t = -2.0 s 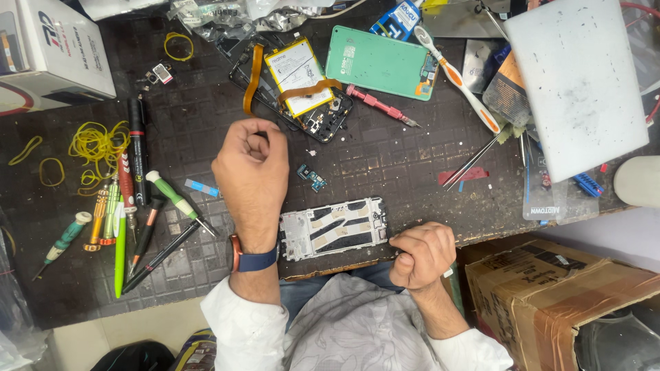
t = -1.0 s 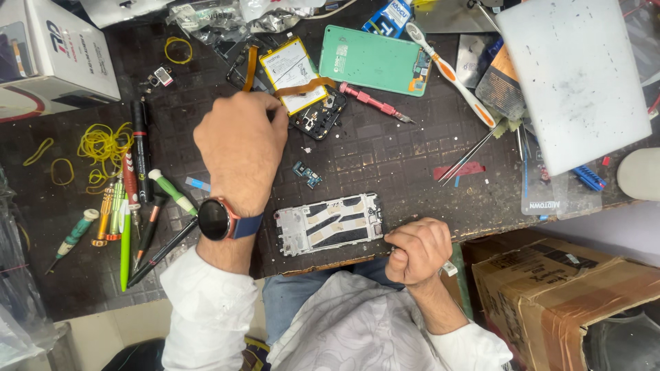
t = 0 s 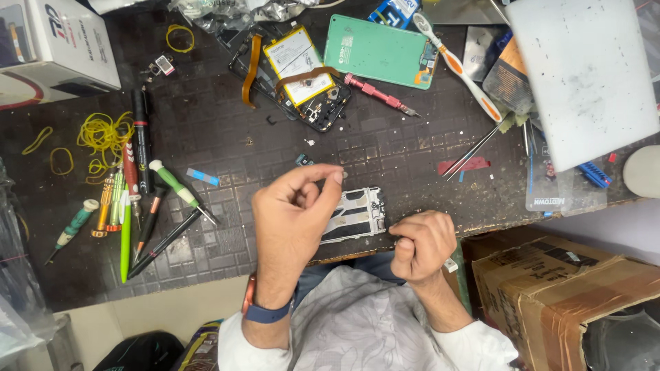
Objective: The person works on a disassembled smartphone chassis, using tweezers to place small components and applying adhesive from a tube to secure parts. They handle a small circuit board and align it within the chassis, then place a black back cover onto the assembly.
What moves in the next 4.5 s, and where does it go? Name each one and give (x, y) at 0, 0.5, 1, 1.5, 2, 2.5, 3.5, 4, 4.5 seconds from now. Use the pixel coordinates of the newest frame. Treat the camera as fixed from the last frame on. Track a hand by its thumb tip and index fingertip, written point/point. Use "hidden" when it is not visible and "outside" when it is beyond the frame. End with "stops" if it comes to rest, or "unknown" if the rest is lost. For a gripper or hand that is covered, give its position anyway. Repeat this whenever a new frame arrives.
blue and white glue tube: (394, 11) (394, 11) (394, 11) (394, 11) (394, 11) (396, 80) (401, 229) (399, 244) (294, 180)
white glue tube cap: hidden hidden hidden hidden hidden hidden (359, 241) (364, 260) hidden
tiny round silver component: (343, 174) hidden hidden hidden hidden hidden (365, 179) stops
left hand: (336, 176)/(336, 170) (346, 182)/(342, 176) (346, 172)/(338, 168) (345, 171)/(340, 167) (391, 52)/(381, 49) (391, 8)/(395, 2) (404, 250)/(383, 213) (378, 263)/(373, 226) (292, 212)/(311, 211)
right hand: (401, 234)/(397, 230) (398, 234)/(394, 231) (400, 236)/(395, 231) (400, 238)/(395, 231) (397, 236)/(395, 230) (396, 234)/(394, 230) (425, 241)/(424, 232) (438, 234)/(436, 218) (456, 185)/(474, 187)

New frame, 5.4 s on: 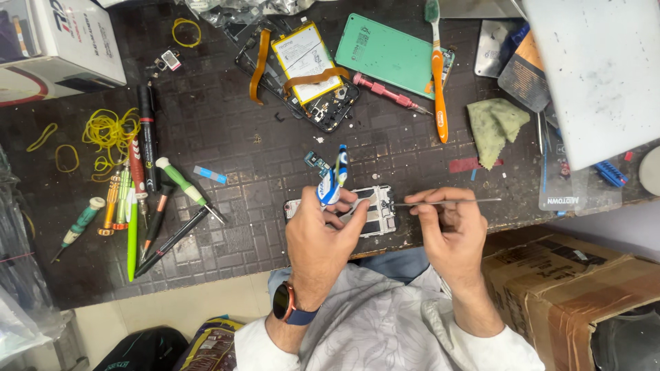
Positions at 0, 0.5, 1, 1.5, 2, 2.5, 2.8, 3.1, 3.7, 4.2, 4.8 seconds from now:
blue and white glue tube: (332, 180) (344, 182) (354, 185) (352, 184) (357, 184) stops
metal tweezers: (449, 202) (441, 208) (435, 241) (440, 233) (429, 246) (434, 244) (434, 242) (434, 236) (440, 227) (442, 228) (427, 170)
left hand: (365, 202)/(340, 195) (369, 203)/(341, 201) (369, 202)/(343, 205) stops
right hand: (424, 203)/(432, 196) (417, 206)/(428, 200) (406, 219)/(420, 218) (409, 217)/(424, 217) (403, 222)/(418, 222) (408, 222)/(423, 221) (408, 221)/(421, 220) (408, 216)/(420, 216) (411, 213)/(425, 211) (414, 213)/(426, 212) (411, 189)/(414, 184)

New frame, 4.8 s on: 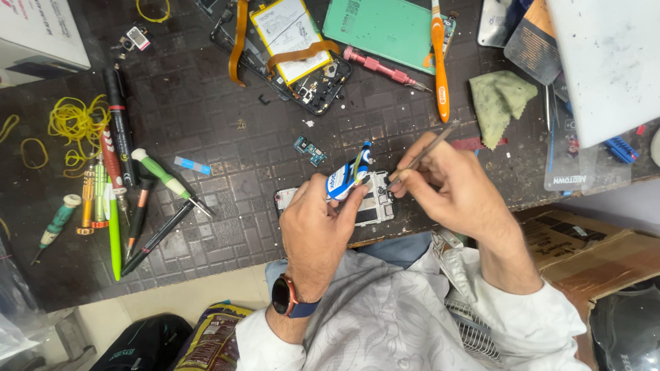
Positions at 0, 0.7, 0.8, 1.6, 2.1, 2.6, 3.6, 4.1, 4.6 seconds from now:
metal tweezers: (423, 155) (438, 174) (437, 173) (434, 208) (438, 202) (439, 200) (431, 234) stops
right hand: (407, 176)/(410, 171) (412, 179)/(412, 178) (412, 178)/(412, 180) (400, 196)/(408, 197) (402, 193)/(414, 191) (406, 189)/(417, 187) (395, 209)/(412, 214) (399, 209)/(418, 216) (400, 209)/(418, 213)

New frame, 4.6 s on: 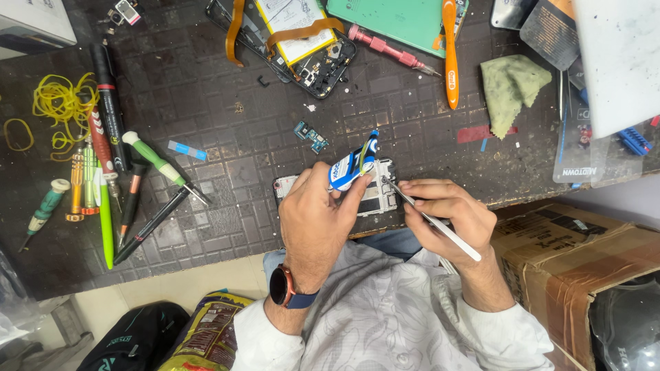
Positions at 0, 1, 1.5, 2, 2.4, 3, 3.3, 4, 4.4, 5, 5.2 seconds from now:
metal tweezers: (435, 222) (435, 219) (436, 218) (443, 216) (443, 198) (442, 213) (440, 212) (443, 213) stops
right hand: (404, 200)/(423, 204) (405, 200)/(424, 204) (406, 201)/(425, 202) (409, 196)/(427, 189) (410, 190)/(419, 176) (407, 201)/(417, 195) (405, 200)/(415, 195) (406, 193)/(420, 193) (404, 194)/(417, 190) (401, 197)/(407, 187) (401, 199)/(404, 194)

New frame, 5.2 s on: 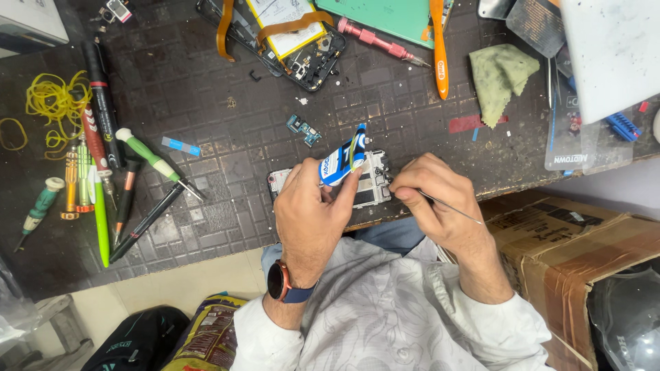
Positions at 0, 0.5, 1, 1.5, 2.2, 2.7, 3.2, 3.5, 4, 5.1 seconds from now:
blue and white glue tube: (343, 160) (342, 160) (342, 159) (345, 159) (344, 158) (341, 157) (337, 156) (371, 174) (396, 184) (415, 163)
metal tweezers: (437, 201) (437, 185) (427, 175) (436, 162) (439, 160) (450, 131) (460, 103) (478, 97) stops
left hand: (357, 171)/(328, 184) (354, 172)/(329, 181) (353, 171)/(329, 183) (353, 171)/(330, 181) (354, 170)/(330, 178) (353, 169)/(328, 181) (342, 180)/(333, 176) (356, 196)/(346, 189) (365, 203)/(356, 197) (346, 200)/(342, 199)
right hand: (394, 189)/(397, 184) (400, 176)/(400, 170) (397, 172)/(393, 167) (394, 165)/(396, 156) (407, 160)/(399, 159) (531, 170)/(518, 173) (467, 135)/(499, 117) (375, 203)/(392, 146) (400, 181)/(386, 167) (413, 163)/(422, 154)

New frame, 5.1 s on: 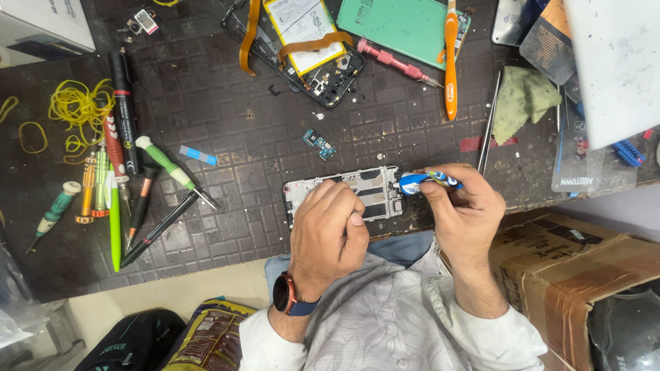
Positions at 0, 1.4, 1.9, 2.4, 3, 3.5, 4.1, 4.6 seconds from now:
blue and white glue tube: (425, 181) (422, 182) (424, 183) (423, 181) (444, 177) (430, 177) stops
white glue tube cap: hidden (319, 220) (323, 219) (326, 219) (347, 207) (376, 191) (379, 187) (379, 187)
left hand: (358, 216)/(353, 214) (341, 265)/(323, 229) (353, 261)/(327, 229) (358, 256)/(328, 230) (354, 209)/(354, 202) (380, 198)/(381, 179) stops
right hand: (423, 181)/(432, 172) (422, 179)/(429, 170) (421, 178)/(429, 170) (422, 177)/(429, 170) (445, 175)/(449, 166) (434, 177)/(442, 158) (430, 179)/(439, 159) (428, 180)/(436, 160)

